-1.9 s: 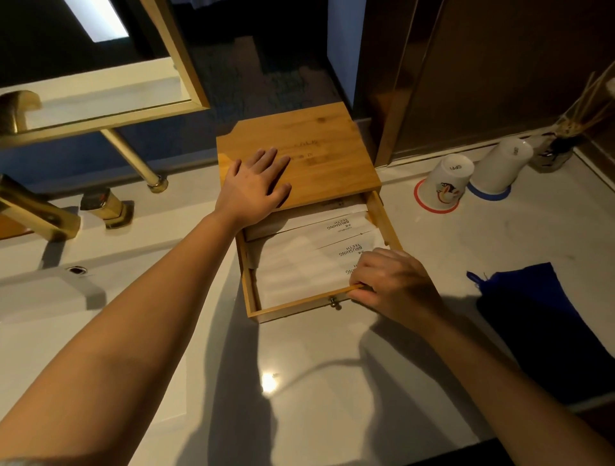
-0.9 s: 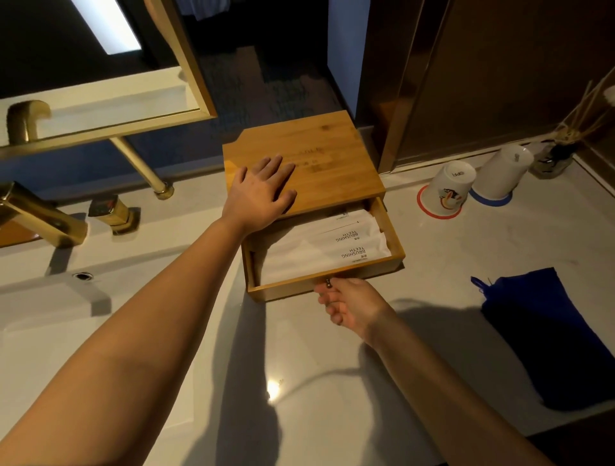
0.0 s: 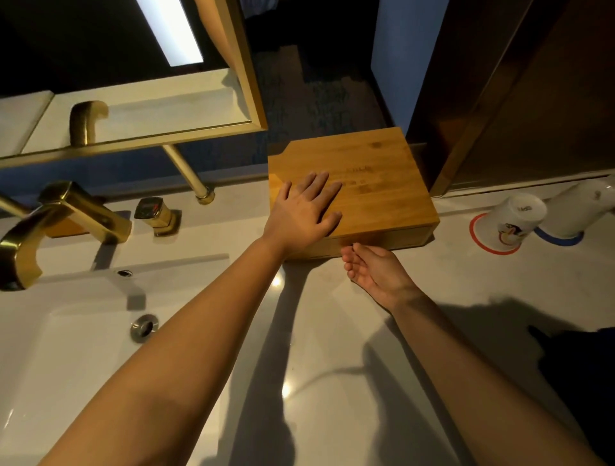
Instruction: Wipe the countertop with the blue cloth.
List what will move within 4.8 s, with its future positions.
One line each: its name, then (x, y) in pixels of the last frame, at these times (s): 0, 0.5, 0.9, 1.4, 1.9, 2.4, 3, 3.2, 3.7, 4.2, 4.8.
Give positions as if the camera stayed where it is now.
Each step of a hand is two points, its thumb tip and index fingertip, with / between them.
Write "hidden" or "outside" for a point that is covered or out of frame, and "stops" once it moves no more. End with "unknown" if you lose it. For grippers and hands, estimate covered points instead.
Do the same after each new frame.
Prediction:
blue cloth: (586, 380) (586, 380) (586, 380) (580, 385) (562, 377) (533, 408) (409, 435) (382, 449) (374, 437) (285, 454) (195, 413)
left hand: (338, 209)/(338, 179) (337, 210)/(336, 179) (416, 290)/(405, 274) outside/(552, 419) outside/(544, 418) outside/(458, 443) outside/(108, 432) outside/(122, 430) outside/(125, 433) outside/(127, 434) outside/(124, 426)
right hand: (353, 244)/(341, 250) (365, 249)/(353, 256) (498, 322)/(480, 324) outside outside/(608, 417) (609, 460)/(587, 446) outside outside outside/(345, 404) outside/(262, 429) (145, 438)/(156, 396)

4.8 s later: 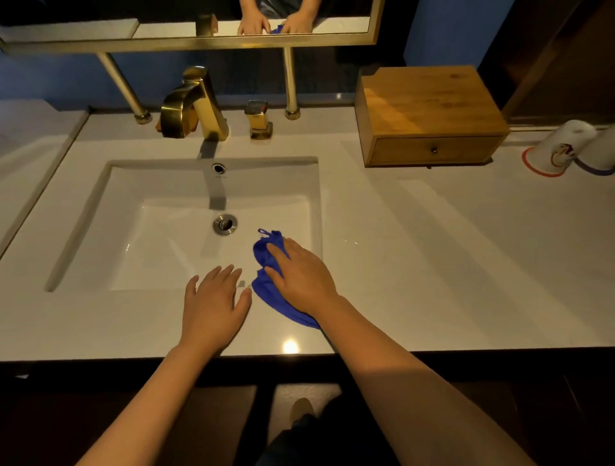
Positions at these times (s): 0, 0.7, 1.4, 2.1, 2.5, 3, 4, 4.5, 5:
blue cloth: (283, 279) (412, 256) (314, 235) (418, 198) (352, 191) (332, 190) (314, 217) (505, 256) outside
left hand: (247, 288)/(238, 269) (291, 267)/(274, 245) (289, 269)/(272, 248) (289, 265)/(274, 249) (288, 267)/(274, 253) (287, 268)/(274, 255) (290, 267)/(274, 250) (419, 296)/(407, 263) (461, 302)/(425, 264)
right hand: (269, 265)/(271, 244) (394, 246)/(422, 218) (299, 237)/(296, 220) (397, 192)/(415, 173) (342, 186)/(351, 166) (333, 205)/(326, 183) (328, 234)/(319, 226) (500, 269)/(490, 244) outside

